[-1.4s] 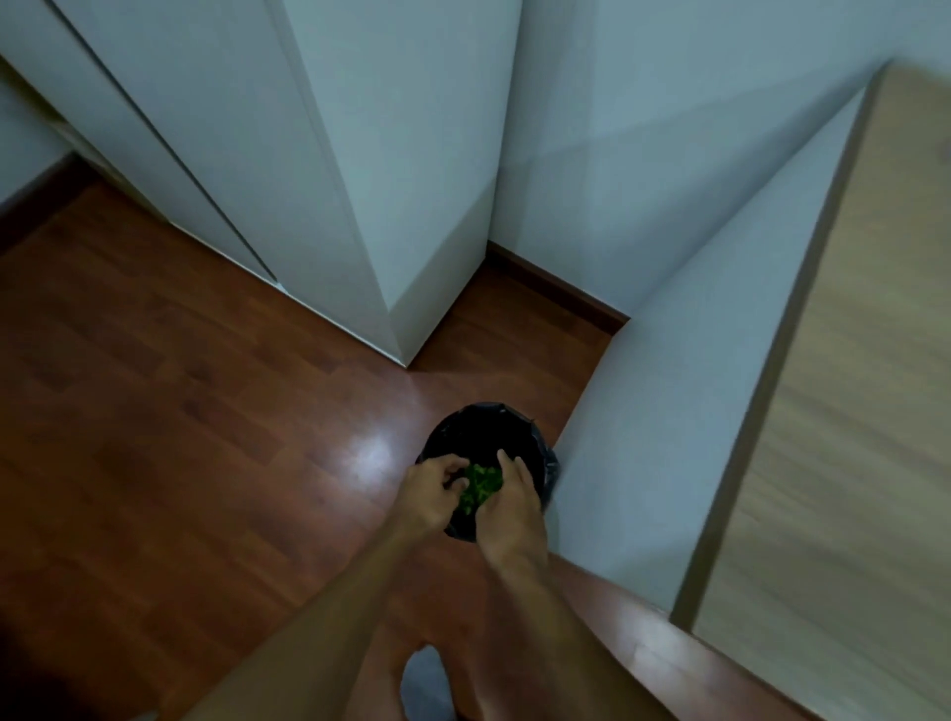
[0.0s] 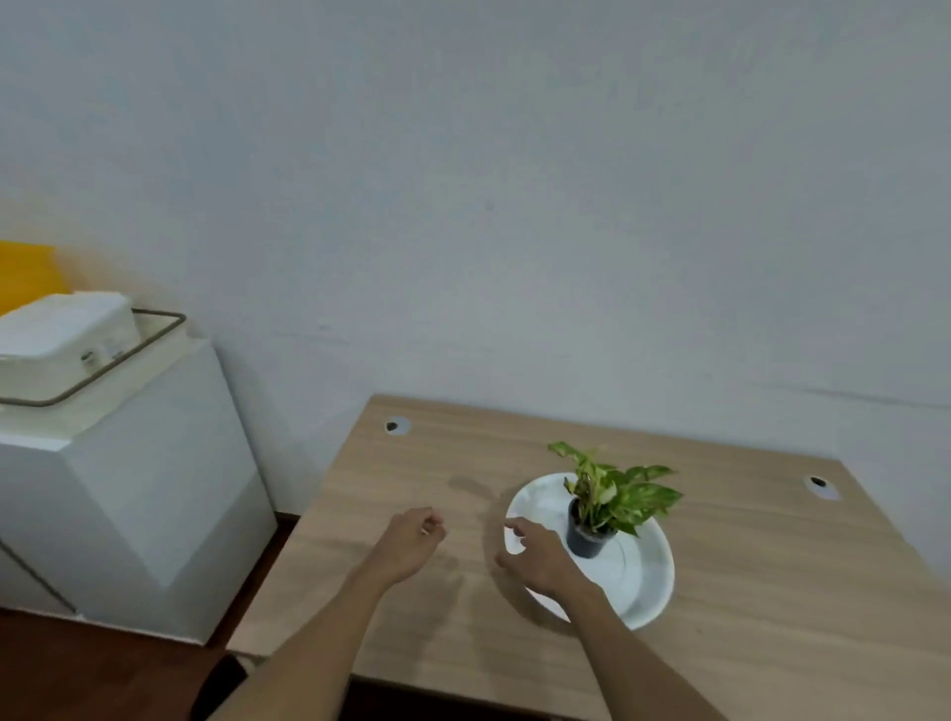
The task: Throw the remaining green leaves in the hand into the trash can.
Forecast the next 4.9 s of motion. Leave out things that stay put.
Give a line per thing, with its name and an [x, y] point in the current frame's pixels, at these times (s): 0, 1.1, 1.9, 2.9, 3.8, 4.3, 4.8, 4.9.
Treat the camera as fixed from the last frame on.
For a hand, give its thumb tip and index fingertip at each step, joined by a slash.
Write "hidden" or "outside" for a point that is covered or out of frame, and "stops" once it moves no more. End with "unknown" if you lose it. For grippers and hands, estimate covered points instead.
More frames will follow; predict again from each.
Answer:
narrow green leaf scrap: hidden hidden [550, 531] [485, 542] [499, 580] [489, 576] [448, 542] [435, 541]
small dark green leaf: hidden [568, 581] [568, 581] [568, 581] [569, 588] [519, 547] [464, 503] [442, 507]
left hand: [444, 532]/[445, 534] [521, 561]/[519, 562] [483, 510]/[496, 515] [481, 513]/[501, 495] [502, 550]/[524, 537] [487, 544]/[508, 534] [446, 512]/[466, 498] [434, 510]/[455, 496]
right hand: [497, 554]/[506, 522] [567, 591]/[560, 577] [553, 535]/[550, 542] [525, 504]/[516, 498] [577, 586]/[575, 595] [527, 535]/[525, 533] [473, 508]/[459, 499] [459, 508]/[445, 504]

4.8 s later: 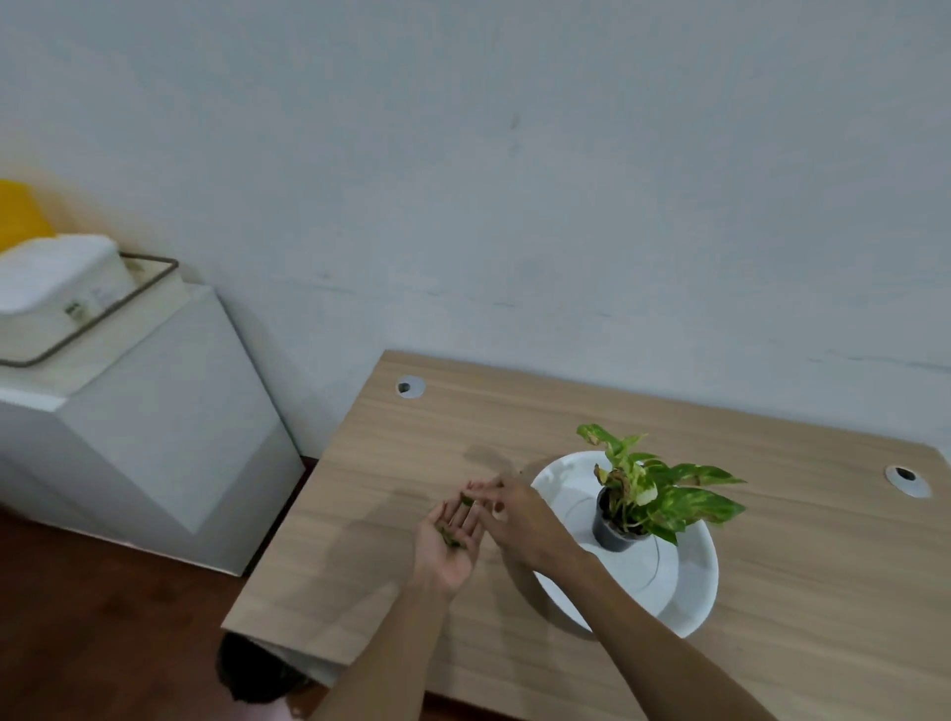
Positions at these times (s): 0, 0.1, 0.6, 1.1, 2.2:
narrow green leaf scrap: [449, 538] [434, 536] [318, 556] [165, 633] [224, 639]
small dark green leaf: [467, 500] [441, 502] [329, 512] [181, 584] hidden
left hand: [448, 503]/[471, 489] [435, 500]/[458, 487] [319, 524]/[342, 504] [165, 594]/[193, 568] [202, 629]/[226, 620]
right hand: [476, 507]/[461, 493] [460, 506]/[445, 498] [369, 500]/[367, 484] [232, 585]/[234, 554] [252, 543]/[271, 554]

